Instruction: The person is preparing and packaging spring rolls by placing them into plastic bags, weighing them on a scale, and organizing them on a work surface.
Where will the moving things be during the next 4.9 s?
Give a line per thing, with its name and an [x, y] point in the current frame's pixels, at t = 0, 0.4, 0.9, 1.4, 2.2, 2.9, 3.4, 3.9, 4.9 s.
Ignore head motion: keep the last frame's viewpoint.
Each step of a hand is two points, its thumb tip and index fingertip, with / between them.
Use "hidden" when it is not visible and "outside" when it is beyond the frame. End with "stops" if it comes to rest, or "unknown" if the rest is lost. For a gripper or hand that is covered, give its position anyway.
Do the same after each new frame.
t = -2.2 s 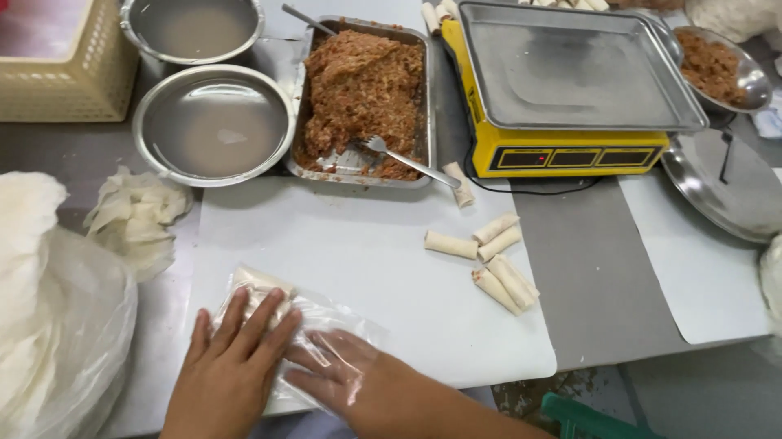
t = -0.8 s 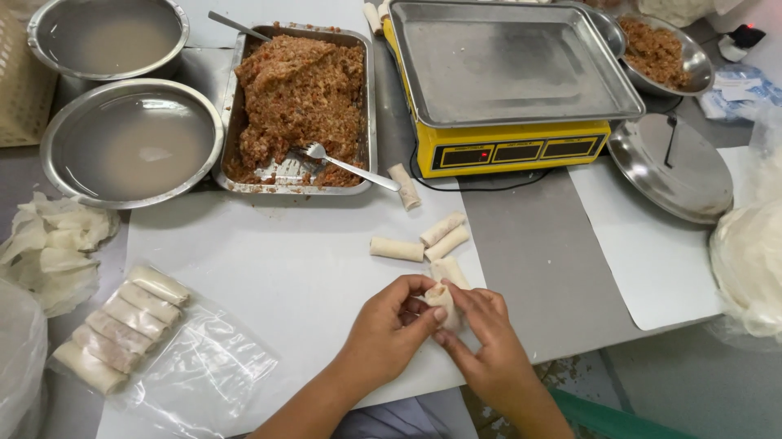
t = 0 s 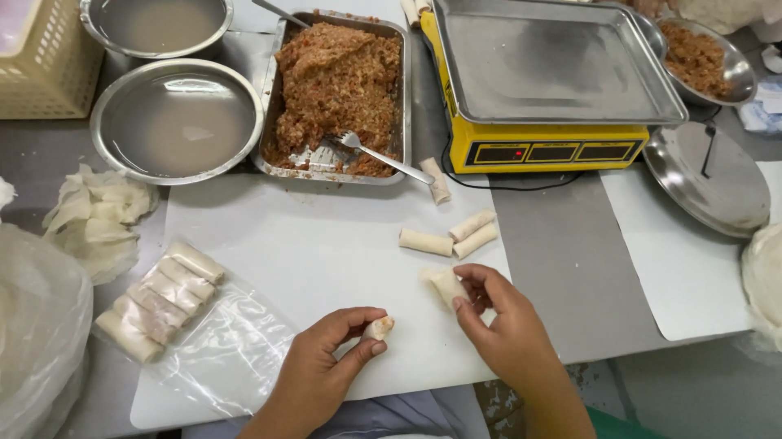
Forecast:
clear plastic bag of spring rolls: [195, 323] [195, 323] [195, 323] [195, 323] [195, 323] [195, 323] [195, 323] [195, 323] [179, 323]
spring roll: [379, 328] [365, 317] [360, 322] [356, 326] [345, 346] [349, 356] [338, 369] [235, 201] [265, 181]
spring roll: [445, 287] [399, 299] [400, 300] [369, 317] [366, 334] [369, 350] [346, 347] [242, 186] [277, 171]
left hand: [381, 346]/[383, 314] [367, 335]/[370, 307] [364, 339]/[366, 312] [363, 337]/[361, 311] [371, 353]/[351, 311] [359, 371]/[359, 332] [338, 366]/[341, 343] [142, 363]/[157, 334] [224, 408]/[233, 398]
right hand: [460, 300]/[456, 273] [456, 297]/[434, 270] [404, 316]/[397, 284] [380, 340]/[368, 302] [354, 391]/[357, 313] [387, 361]/[365, 350] [349, 373]/[345, 333] [255, 210]/[239, 172] [275, 184]/[281, 164]

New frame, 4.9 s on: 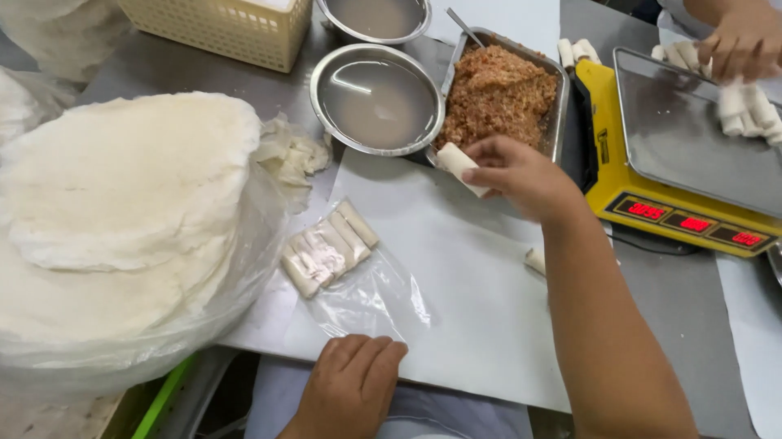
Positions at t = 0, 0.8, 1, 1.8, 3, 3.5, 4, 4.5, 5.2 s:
clear plastic bag of spring rolls: [348, 271] [352, 278] [350, 278] [341, 279] [358, 286] stops
spring roll: [461, 171] [401, 339] [383, 339] [336, 321] stops
spring roll: [468, 165] [410, 325] [391, 323] [346, 306] [354, 312] stops
spring roll: [571, 313] [571, 313] [571, 313] [571, 313] [571, 313] [530, 314] [528, 321] [531, 334] [540, 334]
spring roll: [536, 261] [536, 261] [536, 261] [536, 261] [536, 261] [536, 261] [528, 296] [527, 317] [535, 319]
left hand: [393, 357]/[401, 351] [398, 367]/[404, 350] [389, 378]/[391, 357] [381, 386]/[388, 376] [332, 308]/[343, 285] [482, 389]/[492, 358] [500, 321]/[510, 305] [499, 313]/[497, 314] [507, 305]/[509, 302]
right hand: [464, 176]/[465, 159] [409, 358]/[416, 324] [397, 361]/[401, 328] [378, 340]/[369, 329] [408, 373]/[413, 305] [541, 327]/[536, 306] [545, 307]/[533, 286] [541, 319]/[521, 306] [548, 338]/[522, 308]

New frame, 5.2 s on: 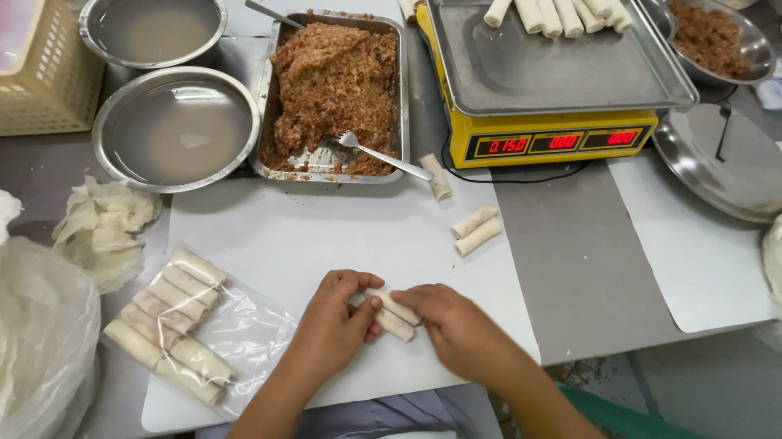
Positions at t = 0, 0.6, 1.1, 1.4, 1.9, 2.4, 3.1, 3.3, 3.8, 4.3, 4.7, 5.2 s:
spring roll: [392, 323] [389, 322] [389, 322] [389, 322] [389, 322] [389, 322] [385, 325] [385, 324] [388, 324] [388, 334] [367, 364] [238, 363]
spring roll: [395, 306] [396, 303] [396, 303] [396, 303] [399, 302] [392, 308] [391, 306] [389, 305] [393, 308] [385, 320] [366, 349] [211, 350]
spring roll: [474, 221] [445, 253] [413, 289] [406, 277] [410, 275] [399, 291] [396, 290] [396, 290] [403, 293] [385, 303] [369, 329] [231, 318]
spring roll: [478, 237] [428, 257] [385, 298] [374, 335] [381, 342] [381, 342] [385, 352] [432, 310] [405, 275] [390, 287] [369, 299] [267, 285]
left hand: [375, 297]/[381, 291] [388, 287]/[388, 253] [367, 294]/[362, 264] [363, 324]/[359, 313] [379, 293]/[382, 268] [364, 304]/[378, 296] [366, 317]/[374, 322] [350, 323]/[366, 309] [393, 330]/[377, 287] [382, 334]/[387, 272] [364, 301]/[372, 272] [224, 282]/[245, 278]
right hand: [425, 316]/[391, 295] [443, 269]/[438, 259] [430, 295]/[420, 281] [426, 288]/[420, 278] [430, 284]/[424, 276] [420, 305]/[410, 294] [391, 367]/[396, 356] [453, 333]/[453, 323] [422, 285]/[412, 278] [378, 343]/[382, 275] [357, 360]/[367, 303] [247, 360]/[224, 310]

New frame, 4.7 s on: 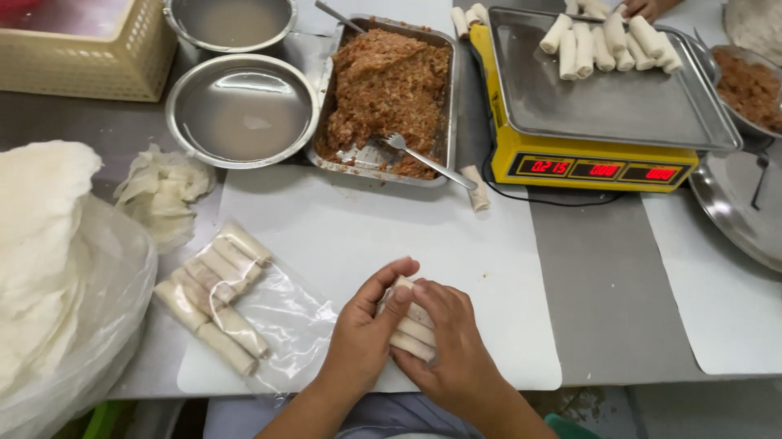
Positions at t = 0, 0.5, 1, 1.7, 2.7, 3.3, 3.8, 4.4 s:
clear plastic bag of spring rolls: [238, 305] [238, 305] [254, 303] [253, 290] [245, 301] [250, 303] [251, 295] [256, 298]
spring roll: [412, 346] [313, 321] hidden hidden [314, 386] [269, 354] [260, 337] [249, 317]
spring roll: [417, 330] [321, 296] hidden hidden [328, 360] [296, 337] [286, 323] [274, 306]
spring roll: [418, 313] [307, 281] hidden hidden [315, 350] [297, 332] [287, 316] [276, 296]
spring roll: [408, 290] [325, 261] hidden hidden [331, 326] [326, 316] [313, 301] [297, 284]
left hand: [407, 290]/[414, 265] [284, 253]/[302, 252] [220, 301]/[224, 283] [318, 376]/[281, 323] [291, 357]/[289, 339] [269, 376]/[265, 345] [331, 345]/[300, 321] [277, 371]/[283, 355]
right hand: [391, 347]/[412, 292] [307, 325]/[297, 274] [271, 127]/[300, 113] [271, 139]/[291, 129] [311, 386]/[327, 336] [305, 375]/[318, 339] [341, 306]/[343, 314] [337, 334]/[336, 315]

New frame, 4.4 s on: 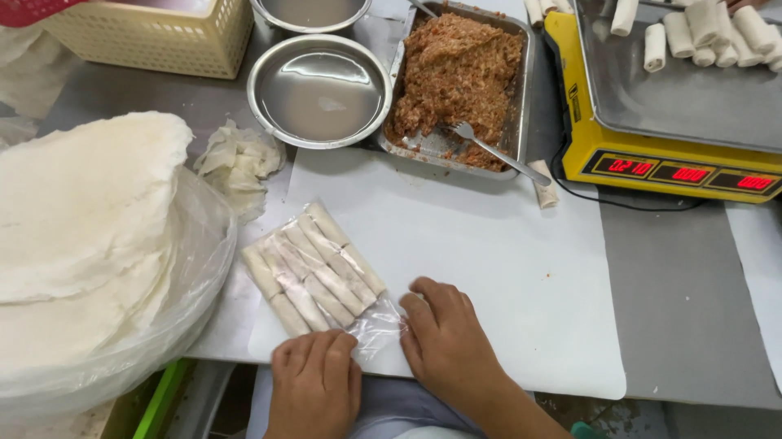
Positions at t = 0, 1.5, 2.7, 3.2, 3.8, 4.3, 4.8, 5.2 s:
clear plastic bag of spring rolls: [320, 280] [320, 296] [328, 297] [335, 302] [307, 305] [304, 316] outside outside
spring roll: [290, 316] hidden hidden hidden [289, 360] hidden hidden hidden
spring roll: [308, 310] hidden hidden hidden [313, 345] hidden hidden hidden
spring roll: [329, 300] hidden hidden hidden [334, 325] hidden hidden hidden
spring roll: [343, 290] hidden hidden hidden [347, 313] hidden hidden hidden
spring roll: [356, 282] hidden hidden hidden [356, 298] hidden hidden hidden
left hand: [346, 354]/[353, 339] [371, 288]/[363, 289] [387, 303]/[389, 252] [367, 300]/[356, 236] [411, 414]/[390, 379] [358, 388]/[360, 390] outside outside
right hand: [404, 324]/[403, 305] [375, 312]/[391, 280] [393, 290]/[403, 260] [424, 298]/[426, 308] [386, 301]/[403, 296] [404, 309]/[385, 285] outside [329, 348]/[321, 327]

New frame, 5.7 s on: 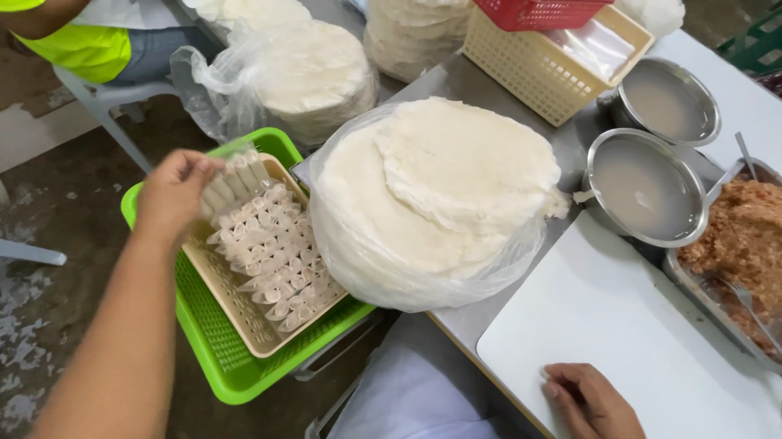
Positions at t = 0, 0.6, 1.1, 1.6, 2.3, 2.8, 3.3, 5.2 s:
clear plastic bag of spring rolls: [232, 183] [234, 182] [132, 234] [187, 273] hidden hidden [294, 279] [294, 279]
red plastic basket with labels: [538, 7] [538, 7] [538, 7] [538, 7] [538, 7] outside outside [514, 151]
left hand: [208, 164]/[218, 167] [200, 165]/[210, 173] [133, 178]/[155, 190] [190, 260]/[202, 270] [347, 167]/[356, 141] [546, 33]/outside [503, 211]/[499, 165] [429, 245]/[430, 219]
right hand: [551, 389]/[548, 376] [542, 390]/[535, 383] [218, 298]/[219, 184] [215, 303]/[224, 286] [493, 381]/[485, 372] unknown

